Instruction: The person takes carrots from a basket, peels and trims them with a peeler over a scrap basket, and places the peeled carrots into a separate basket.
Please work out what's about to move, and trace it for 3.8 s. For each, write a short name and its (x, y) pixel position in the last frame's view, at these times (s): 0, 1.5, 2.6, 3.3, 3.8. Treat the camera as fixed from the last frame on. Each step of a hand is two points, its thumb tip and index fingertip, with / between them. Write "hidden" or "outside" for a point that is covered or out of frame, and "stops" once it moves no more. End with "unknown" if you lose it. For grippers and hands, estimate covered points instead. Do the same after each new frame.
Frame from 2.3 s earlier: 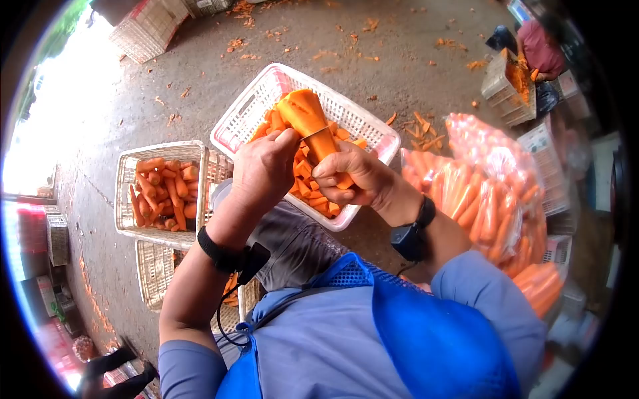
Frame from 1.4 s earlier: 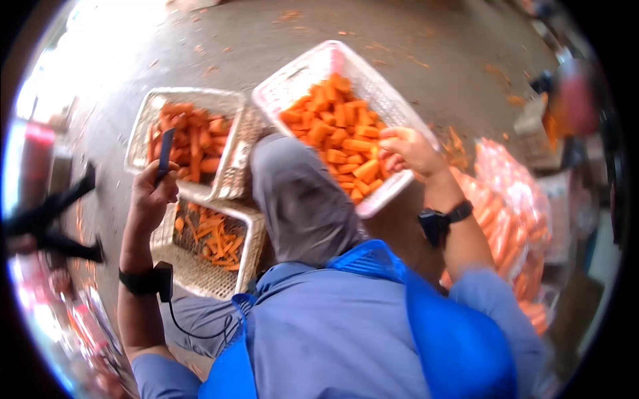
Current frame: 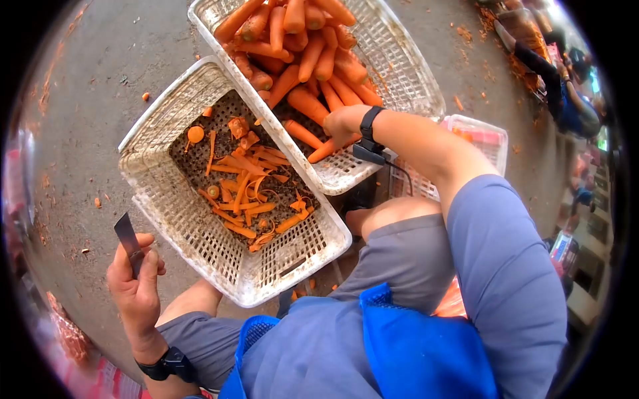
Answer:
blue-handled peeler knife: (132, 247) (197, 339) (218, 246) (157, 298) (228, 325)
carrot: (334, 143) (410, 333) (297, 334) (257, 332) (275, 282)
left hand: (150, 254)/(148, 237) (222, 350)/(228, 339) (224, 264)/(225, 257) (169, 301)/(182, 281) (229, 327)/(228, 319)
right hand: (343, 149)/(339, 139) (430, 367)/(392, 313) (301, 364)/(290, 327) (327, 393)/(255, 307) (284, 313)/(269, 287)

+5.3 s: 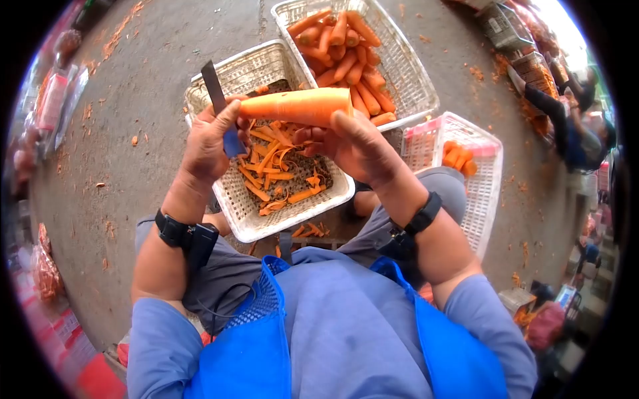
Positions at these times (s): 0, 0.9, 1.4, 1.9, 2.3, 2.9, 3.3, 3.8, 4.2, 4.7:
blue-handled peeler knife: (223, 110) (238, 109) (259, 108) (211, 82) (248, 108) (277, 137) (192, 83) (258, 120) (198, 90) (264, 124)
carrot: (298, 106) (299, 143) (302, 159) (306, 138) (298, 157) (298, 134) (293, 149) (301, 164) (301, 141) (295, 141)
left hand: (235, 105)/(247, 98) (275, 107)/(282, 120) (288, 120)/(287, 120) (245, 81)/(245, 88) (276, 116)/(278, 116) (304, 150)/(304, 145) (211, 78)/(214, 80) (287, 135)/(286, 134) (223, 86)/(228, 90) (292, 130)/(291, 135)
right hand: (338, 110)/(300, 104) (314, 122)/(286, 140) (308, 134)/(283, 151) (324, 121)/(299, 131) (301, 132)/(278, 147) (312, 124)/(288, 134) (306, 132)/(280, 149) (303, 132)/(278, 147) (315, 123)/(288, 135) (305, 123)/(279, 130)

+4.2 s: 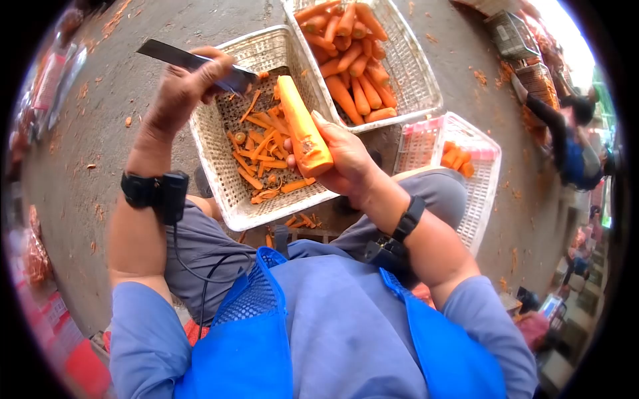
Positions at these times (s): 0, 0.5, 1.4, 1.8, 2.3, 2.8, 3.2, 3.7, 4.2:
blue-handled peeler knife: (200, 66) (268, 106) (280, 123) (215, 70) (271, 109) (229, 73) (214, 65) (269, 104) (207, 65)
carrot: (304, 128) (298, 127) (297, 120) (289, 150) (304, 135) (290, 150) (306, 134) (305, 151) (308, 134)
left hand: (227, 63)/(231, 69) (297, 115)/(295, 120) (309, 145)/(311, 138) (236, 70)/(236, 72) (305, 128)/(303, 127) (251, 74)/(252, 78) (238, 61)/(236, 70) (297, 116)/(295, 118) (234, 61)/(231, 66)
right hand: (320, 111)/(290, 121) (309, 109)/(281, 114) (306, 117)/(280, 120) (301, 129)/(276, 145) (311, 118)/(287, 116) (301, 125)/(280, 140) (320, 115)/(299, 121) (307, 122)/(284, 128) (322, 116)/(301, 124)

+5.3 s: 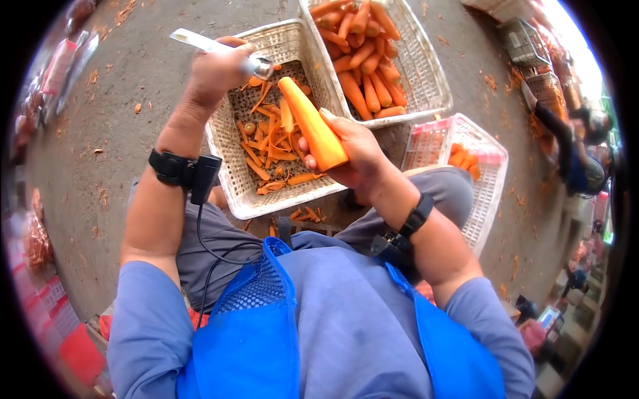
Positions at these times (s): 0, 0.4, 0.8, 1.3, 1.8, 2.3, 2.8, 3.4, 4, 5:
blue-handled peeler knife: (222, 52) (257, 83) (281, 118) (299, 109) (309, 128) (512, 219) (504, 250) (535, 198) (243, 72) (200, 57)
carrot: (313, 125) (314, 124) (345, 97) (334, 103) (367, 103) (518, 253) (509, 255) (494, 257) hidden hidden
left hand: (249, 45)/(256, 46) (283, 74)/(301, 79) (298, 103)/(305, 124) (300, 120)/(296, 124) (319, 142)/(317, 145) (502, 226)/(502, 220) (498, 250)/(496, 248) (523, 211)/(518, 213) (257, 77)/(257, 80) (211, 67)/(215, 66)
right hand: (327, 109)/(299, 120) (331, 106)/(295, 123) (321, 107)/(327, 88) (314, 118)/(321, 110) (358, 114)/(350, 87) (507, 264)/(502, 255) (493, 264)/(493, 260) (492, 263)/(493, 249) (518, 208)/(515, 199) (372, 35)/(378, 32)

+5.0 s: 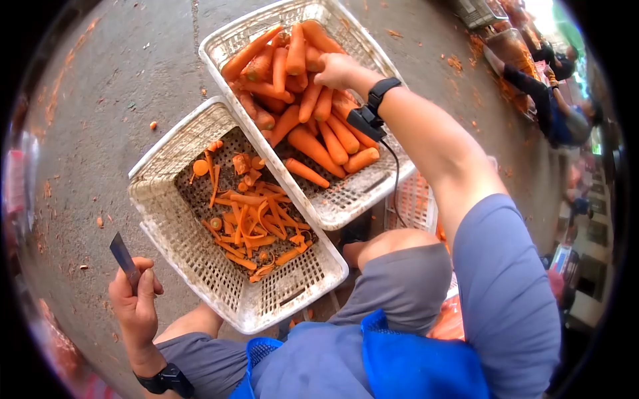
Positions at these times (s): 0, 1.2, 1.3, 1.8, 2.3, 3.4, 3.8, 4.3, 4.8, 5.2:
blue-handled peeler knife: (129, 265) (167, 313) (175, 335) (228, 348) (220, 313) (194, 316) (233, 324) (255, 327) (238, 292) (277, 331)
carrot: (326, 75) (350, 139) (363, 214) (288, 328) (281, 302) (273, 347) (304, 321) (295, 319) (302, 324) (313, 316)
left hand: (147, 272)/(150, 265) (184, 325)/(185, 320) (198, 345)/(204, 341) (237, 356)/(232, 355) (218, 318)/(214, 322) (218, 324)/(226, 306) (230, 339)/(232, 327) (246, 337)/(248, 330) (229, 296)/(230, 285) (264, 337)/(271, 330)
right hand: (316, 79)/(323, 68) (360, 168)/(339, 150) (382, 256)/(364, 222) (304, 354)/(300, 325) (296, 334)/(297, 301) outside/(266, 321) (294, 336)/(279, 306) (283, 337)/(271, 310) (291, 346)/(279, 309) (306, 336)/(294, 304)

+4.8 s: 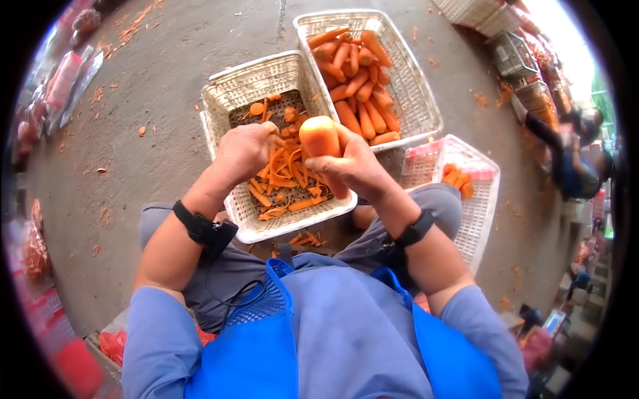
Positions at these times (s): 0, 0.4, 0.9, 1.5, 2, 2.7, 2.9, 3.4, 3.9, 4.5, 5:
blue-handled peeler knife: (277, 139) (306, 139) (242, 104) (323, 160) (288, 94) (269, 73) (323, 144) (251, 74) (254, 69) (302, 118) (249, 70)
carrot: (323, 150) (334, 148) (313, 161) (323, 143) (316, 169) (331, 147) (328, 140) (318, 155) (321, 156) (331, 155) (324, 149)
left hand: (270, 136)/(273, 133) (292, 144)/(302, 136) (268, 100)/(280, 103) (345, 181)/(344, 180) (302, 94)/(297, 99) (290, 72)/(292, 75) (347, 161)/(345, 156) (268, 73)/(265, 76) (273, 65)/(273, 70) (324, 127)/(322, 130) (270, 67)/(266, 74)
right hand: (307, 166)/(310, 137) (323, 162)/(322, 139) (311, 127)/(297, 136) (333, 112)/(309, 119) (324, 115)/(297, 127) (344, 114)/(318, 122) (338, 113)/(312, 116) (326, 114)/(300, 132) (328, 117)/(305, 135) (327, 115)/(301, 125) (338, 108)/(310, 121)

